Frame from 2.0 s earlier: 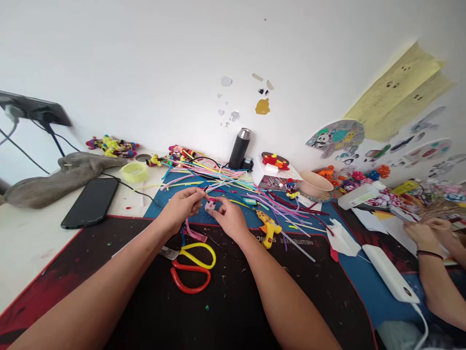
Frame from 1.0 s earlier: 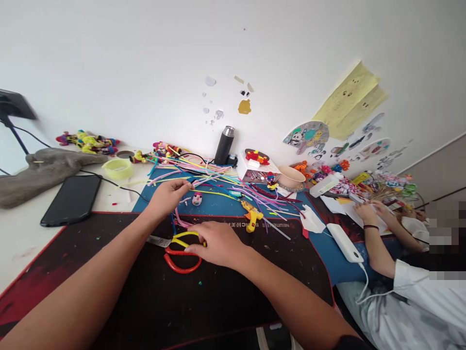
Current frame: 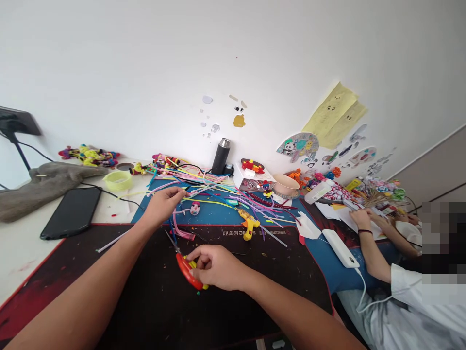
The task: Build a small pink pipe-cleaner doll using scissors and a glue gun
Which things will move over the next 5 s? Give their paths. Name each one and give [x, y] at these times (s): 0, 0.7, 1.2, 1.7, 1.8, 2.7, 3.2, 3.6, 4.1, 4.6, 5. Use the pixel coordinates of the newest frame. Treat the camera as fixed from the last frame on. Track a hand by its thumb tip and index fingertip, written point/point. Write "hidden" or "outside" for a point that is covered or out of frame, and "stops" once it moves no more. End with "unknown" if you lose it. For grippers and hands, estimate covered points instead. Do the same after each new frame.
scissors with red and yellow handles: [184, 262] [212, 239] [208, 247] [213, 236] stops
long black pipe cleaner: hidden [174, 213] [175, 214] [189, 196] [191, 197] [148, 210] [147, 212] [145, 216] [144, 219] [137, 214] [141, 213]
left hand: [189, 192]/[187, 198] [195, 200]/[192, 206] [197, 199]/[194, 205] [194, 193]/[189, 200] [195, 193]/[189, 203] [197, 206]/[194, 209] [195, 207]/[194, 209] [199, 207]/[196, 214] stops
right hand: [185, 279]/[183, 265] [220, 239]/[211, 237] [206, 242]/[194, 243] [214, 225]/[194, 228] [220, 222]/[195, 227] [198, 227]/[200, 237] [197, 229]/[200, 238] [198, 230]/[201, 239] stops

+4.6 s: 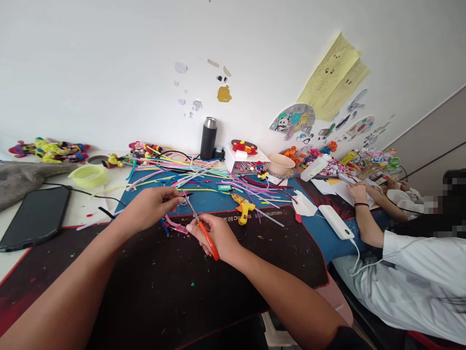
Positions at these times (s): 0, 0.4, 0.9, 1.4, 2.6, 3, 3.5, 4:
scissors with red and yellow handles: [202, 229] [203, 229] [202, 229] [202, 230] [214, 233] [213, 234] [223, 226] [213, 197]
long black pipe cleaner: [109, 213] [114, 211] [119, 213] [120, 213] [148, 213] [150, 214] [136, 212] [173, 189]
left hand: [186, 197]/[180, 205] [186, 197]/[183, 205] [188, 197]/[182, 207] [190, 198]/[183, 208] [197, 204]/[196, 205] [199, 204]/[197, 206] [187, 192]/[184, 196] [184, 188]/[183, 191]
right hand: [181, 227]/[189, 230] [183, 226]/[188, 229] [182, 232]/[187, 226] [182, 229]/[191, 231] [198, 231]/[204, 233] [198, 231]/[204, 234] [209, 215]/[210, 222] [206, 195]/[205, 195]

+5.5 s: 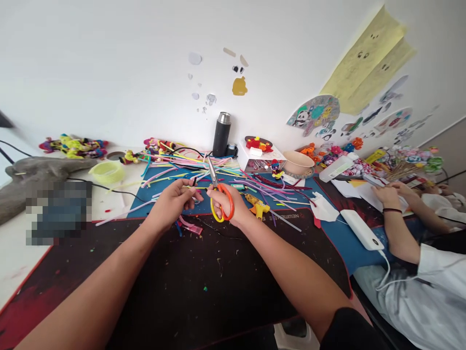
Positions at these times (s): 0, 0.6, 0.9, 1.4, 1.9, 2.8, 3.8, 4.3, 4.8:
scissors with red and yellow handles: [218, 193] [221, 198] [224, 196] [223, 203] [228, 201] [227, 205] [227, 208] stops
long black pipe cleaner: [191, 183] [196, 196] [195, 200] [194, 203] [195, 199] [198, 202] stops
short black pipe-cleaner piece: hidden [208, 193] [210, 198] [210, 203] [212, 198] [213, 203] stops
left hand: [201, 186]/[197, 185] [211, 195]/[205, 198] [208, 199]/[206, 203] [209, 203]/[208, 207] [211, 198]/[205, 203] [216, 202]/[208, 208] [216, 202]/[207, 208] [216, 206]/[210, 210] [215, 206]/[208, 212]
right hand: [207, 190]/[209, 191] [210, 191]/[212, 193] [211, 192]/[215, 195] [210, 207]/[214, 206] [211, 198]/[215, 200] [213, 200]/[216, 203] stops

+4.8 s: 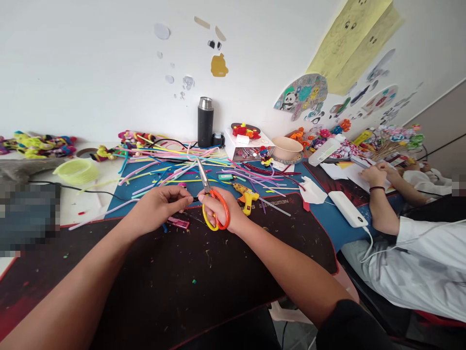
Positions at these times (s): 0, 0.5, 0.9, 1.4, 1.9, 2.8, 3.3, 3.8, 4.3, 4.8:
scissors with red and yellow handles: [211, 200] [215, 200] [212, 203] [213, 203] [212, 204] [210, 204] [212, 202] [211, 203] [211, 204] [217, 190]
short black pipe-cleaner piece: [197, 198] [197, 196] [198, 198] [198, 198] [199, 199] [196, 200] [198, 198] [197, 200] [197, 201] [204, 180]
right hand: [194, 196]/[199, 199] [203, 188]/[202, 197] [196, 194]/[203, 202] [202, 190]/[205, 202] [200, 193]/[210, 207] [195, 198]/[199, 201] [196, 196]/[203, 200] [195, 198]/[202, 200] [194, 199]/[201, 202] [203, 180]/[210, 187]

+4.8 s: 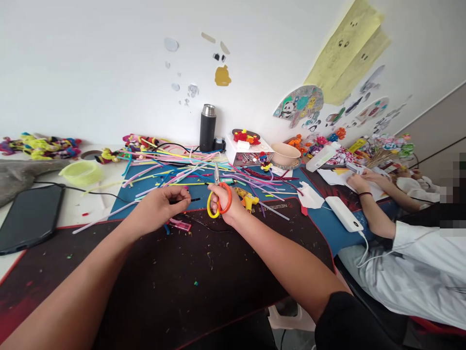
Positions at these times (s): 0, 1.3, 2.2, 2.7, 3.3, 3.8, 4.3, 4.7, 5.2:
scissors with red and yellow handles: [218, 193] [198, 221] [198, 219] [198, 218] [200, 217] [203, 220] [206, 227] [208, 231] [207, 233]
long black pipe cleaner: [182, 200] [175, 180] [125, 186] [120, 185] [122, 186] [130, 191] [141, 194] [150, 193] [111, 204]
left hand: [194, 200]/[189, 205] [173, 180]/[170, 184] [178, 187]/[180, 191] [178, 187]/[178, 192] [179, 188]/[179, 192] [181, 190]/[181, 195] [186, 196]/[186, 202] [193, 198]/[191, 204] [161, 176]/[162, 171]
right hand: [206, 184]/[212, 190] [184, 213]/[179, 223] [178, 209]/[187, 222] [177, 209]/[190, 222] [180, 210]/[195, 223] [183, 215]/[197, 224] [190, 224]/[196, 229] [193, 225]/[198, 231] [189, 225]/[194, 235]

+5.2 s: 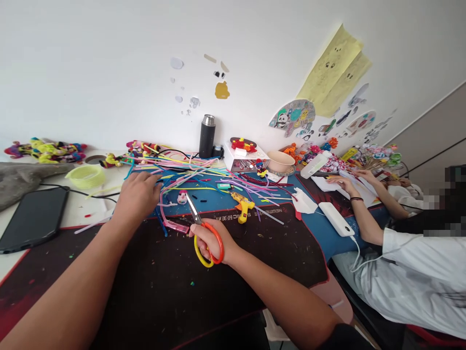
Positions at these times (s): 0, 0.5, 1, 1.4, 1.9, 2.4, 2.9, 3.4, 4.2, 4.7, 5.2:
scissors with red and yellow handles: [204, 234] [224, 225] [228, 227] [224, 226] [220, 218] [218, 207] [210, 210] [219, 205] stops
short black pipe-cleaner piece: [194, 196] [194, 196] [194, 191] [194, 186] [178, 186] [171, 184] [171, 183] [171, 184] [179, 189] [172, 181] [176, 183]
pink lighter: [177, 227] [177, 227] [177, 227] [177, 227] [177, 227] [177, 227] [177, 227] [174, 226] [189, 199] [182, 187] [190, 191]
left hand: [161, 180]/[162, 176] [187, 190]/[190, 194] [195, 193]/[193, 198] [199, 190]/[194, 186] [184, 184]/[176, 187] [174, 183]/[169, 186] [173, 183]/[170, 187] [173, 185]/[170, 187] [183, 188]/[180, 192] [177, 182]/[170, 184] [177, 184]/[172, 184]
right hand: [187, 226]/[192, 236] [213, 211]/[206, 223] [213, 214]/[205, 226] [209, 216]/[200, 230] [199, 219]/[212, 232] [202, 209]/[217, 210] [211, 209]/[216, 206] [173, 234]/[182, 224] [183, 205]/[189, 211] [176, 187]/[175, 199] [184, 191]/[188, 202]

